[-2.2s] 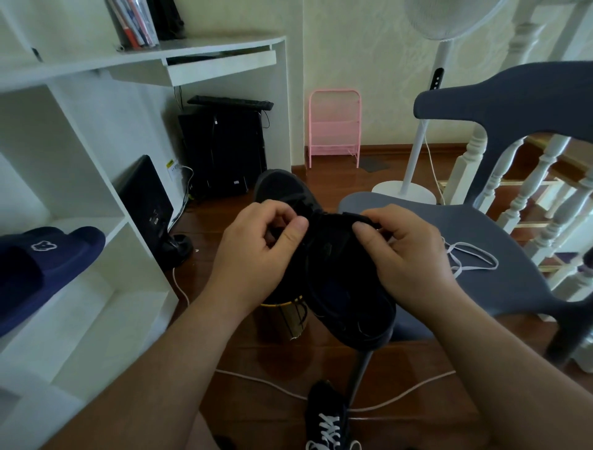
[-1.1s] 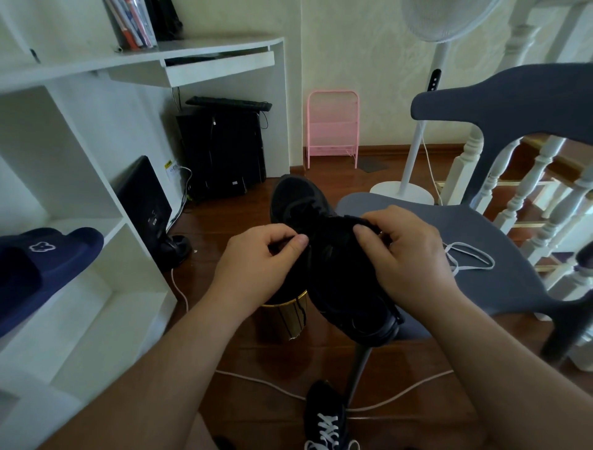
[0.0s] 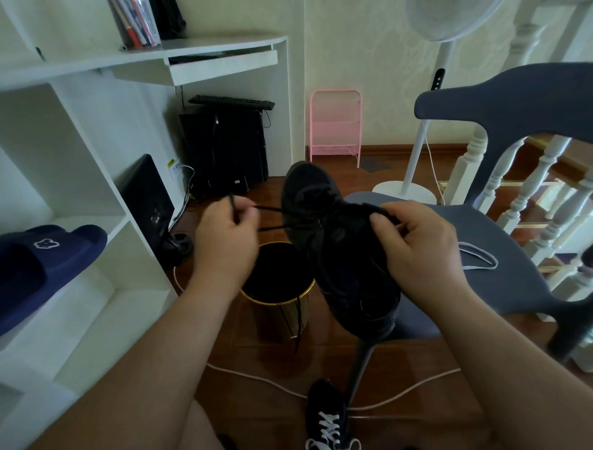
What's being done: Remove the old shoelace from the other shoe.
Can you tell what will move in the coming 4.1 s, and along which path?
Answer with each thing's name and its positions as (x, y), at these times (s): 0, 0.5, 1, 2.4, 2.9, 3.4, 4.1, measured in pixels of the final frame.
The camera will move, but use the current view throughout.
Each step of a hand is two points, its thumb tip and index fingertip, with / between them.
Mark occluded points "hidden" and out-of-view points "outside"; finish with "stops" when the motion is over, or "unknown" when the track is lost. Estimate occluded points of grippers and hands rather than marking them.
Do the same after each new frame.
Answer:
black sneaker: (341, 249) (337, 253) (341, 245) (323, 261) (329, 275) (329, 282) (322, 284)
black shoelace: (264, 213) (299, 312) (286, 236) (327, 212) (333, 219) (327, 229) (321, 229)
left hand: (253, 208)/(261, 211) (299, 230)/(301, 213) (236, 220)/(241, 233) (300, 226)/(282, 255) (314, 236)/(293, 263) (320, 238)/(299, 266) (315, 234)/(295, 264)
right hand: (378, 213)/(371, 216) (365, 219)/(361, 223) (381, 211)/(375, 216) (344, 238)/(338, 228) (348, 239)/(344, 239) (327, 238)/(328, 235) (319, 240)/(318, 229)

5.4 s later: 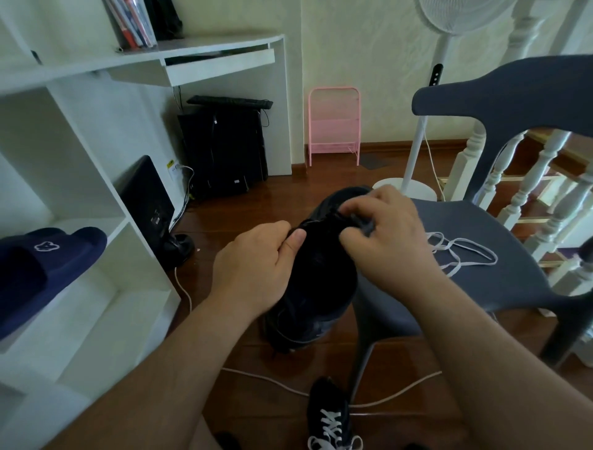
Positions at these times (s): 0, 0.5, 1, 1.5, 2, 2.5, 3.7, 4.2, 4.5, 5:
black sneaker: (320, 267) (314, 280) (321, 277) (323, 270) (316, 281) (317, 261) (317, 246) (309, 243) (311, 251) (315, 262)
black shoelace: (334, 215) (321, 221) (337, 225) (352, 213) (360, 202) (332, 208) (328, 201) (361, 206) (349, 227) (328, 213)
left hand: (298, 228)/(278, 257) (302, 231)/(285, 260) (310, 234)/(292, 262) (295, 225)/(282, 258) (299, 236)/(280, 265) (293, 222)/(276, 254) (294, 217)/(280, 252) (271, 210)/(259, 244) (280, 214)/(266, 247) (293, 224)/(276, 255)
right hand: (346, 224)/(335, 213) (311, 239)/(323, 252) (326, 244)/(329, 242) (358, 216)/(366, 234) (351, 199)/(352, 212) (343, 225)/(340, 224) (344, 233)/(331, 226) (374, 209)/(389, 206) (333, 228)/(348, 243) (329, 243)/(329, 237)

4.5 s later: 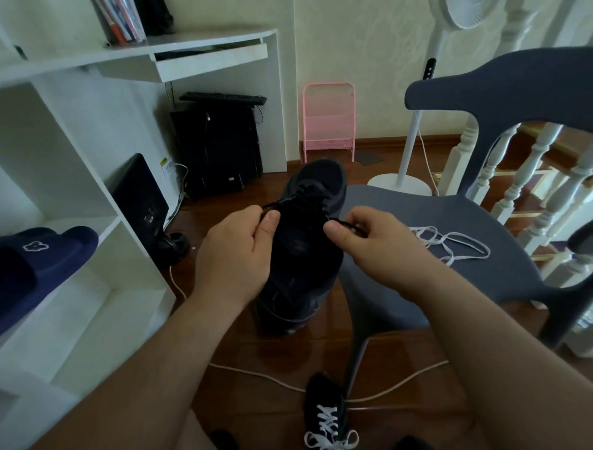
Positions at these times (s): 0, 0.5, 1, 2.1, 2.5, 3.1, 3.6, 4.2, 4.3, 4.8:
black sneaker: (303, 247) (307, 257) (296, 249) (296, 245) (292, 251) (304, 263) (311, 258) (312, 270) (313, 260) (317, 275)
black shoelace: (341, 223) (320, 209) (354, 219) (366, 206) (358, 247) (311, 212) (346, 218) (311, 216) (341, 204) (314, 223)
left hand: (271, 210)/(257, 243) (284, 220)/(268, 252) (264, 212)/(250, 245) (259, 207)/(245, 243) (259, 209)/(242, 245) (286, 223)/(267, 257) (277, 216)/(259, 251) (297, 224)/(278, 257) (281, 217)/(264, 251) (305, 231)/(287, 260)
right hand: (324, 224)/(341, 239) (321, 239)/(322, 233) (379, 209)/(375, 209) (417, 198)/(408, 205) (341, 216)/(340, 198) (317, 229)/(310, 210) (362, 210)/(363, 220) (320, 219)/(314, 220) (352, 204)/(353, 218) (317, 222)/(322, 223)

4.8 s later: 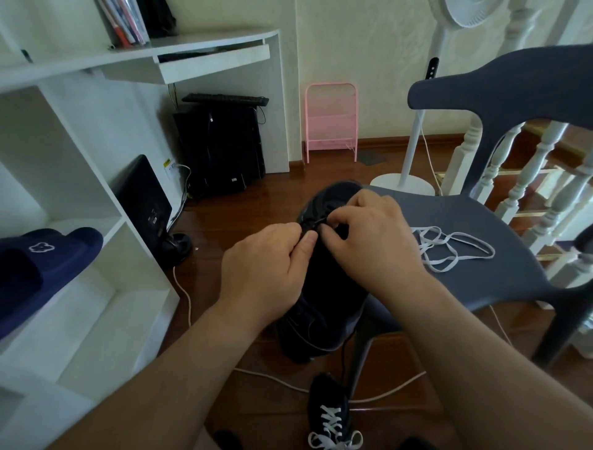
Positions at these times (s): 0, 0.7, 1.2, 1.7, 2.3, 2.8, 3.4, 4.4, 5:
black sneaker: (321, 275) (316, 273) (310, 264) (315, 271) (316, 276) (315, 270) (314, 248) (320, 276) (324, 276)
black shoelace: (317, 223) (318, 220) (357, 232) (322, 215) (314, 221) (364, 279) (350, 353) (287, 233) (306, 262)
left hand: (308, 231)/(291, 260) (305, 228)/(287, 259) (288, 225)/(270, 255) (296, 225)/(278, 257) (303, 229)/(286, 261) (288, 224)/(267, 258) (276, 223)/(264, 250) (282, 235)/(283, 258) (292, 257)/(286, 282)
right hand: (320, 222)/(325, 223) (317, 231)/(318, 219) (375, 230)/(381, 237) (326, 219)/(333, 233) (312, 224)/(313, 226) (353, 198)/(360, 204) (345, 211)/(352, 233) (332, 232)/(335, 246) (333, 231)/(338, 247)

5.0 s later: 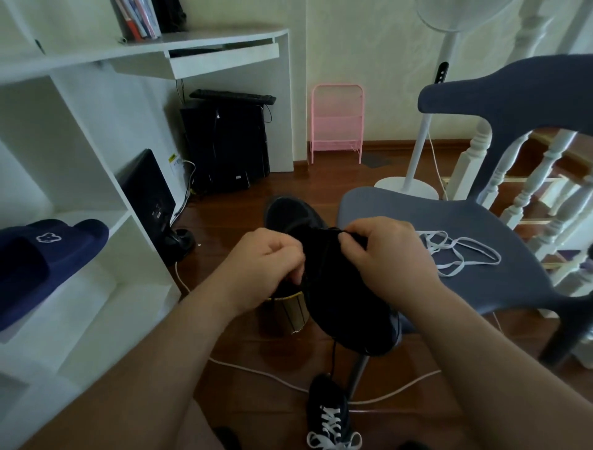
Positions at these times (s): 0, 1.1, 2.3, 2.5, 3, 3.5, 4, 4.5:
black sneaker: (334, 276) (316, 285) (318, 288) (318, 283) (322, 286) (319, 281) (322, 273) (332, 265)
black shoelace: (317, 262) (272, 369) (270, 361) (309, 368) (256, 361) (289, 352) (285, 325) (289, 321)
left hand: (303, 255)/(296, 281) (315, 239)/(319, 256) (312, 238)/(305, 225) (308, 235)/(299, 231) (317, 243)/(312, 248) (318, 234)/(317, 251) (308, 229)/(314, 246) (299, 279)/(289, 282)
right hand: (343, 231)/(348, 248) (323, 237)/(328, 249) (325, 237)/(329, 251) (326, 234)/(327, 249) (323, 242)/(328, 253) (324, 239)/(334, 255) (335, 236)/(342, 253) (349, 228)/(360, 247)

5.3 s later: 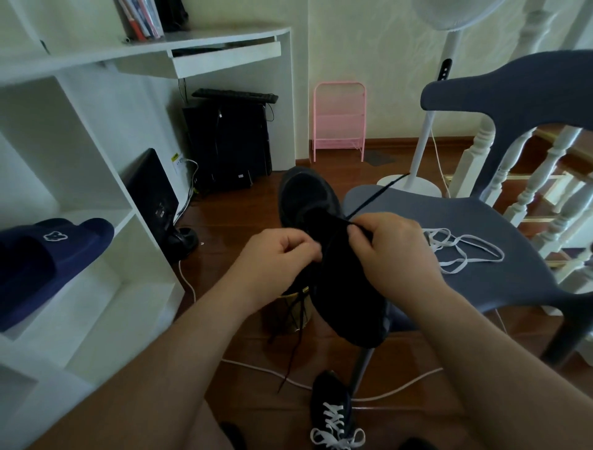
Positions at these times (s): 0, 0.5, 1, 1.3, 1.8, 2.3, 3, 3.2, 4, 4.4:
black sneaker: (335, 258) (335, 262) (335, 255) (333, 271) (317, 264) (329, 297) (329, 302) (321, 293) (316, 291) (325, 301)
black shoelace: (300, 306) (294, 316) (287, 307) (298, 339) (277, 340) (330, 237) (315, 246) (327, 233) (361, 263) (413, 271)
left hand: (315, 247)/(320, 265) (302, 270)/(300, 278) (278, 244)/(285, 248) (332, 251)/(299, 253) (295, 230)/(292, 243) (312, 244)/(297, 269) (314, 248)/(300, 274) (304, 241)/(292, 266) (300, 241)/(290, 264) (312, 248)/(301, 271)
right hand: (352, 224)/(353, 238) (354, 222)/(365, 245) (363, 219)/(374, 246) (347, 227)/(358, 252) (349, 248)/(354, 252) (342, 237)/(344, 242) (322, 245)/(321, 248) (345, 234)/(345, 236) (366, 234)/(367, 238) (314, 253)/(315, 249)

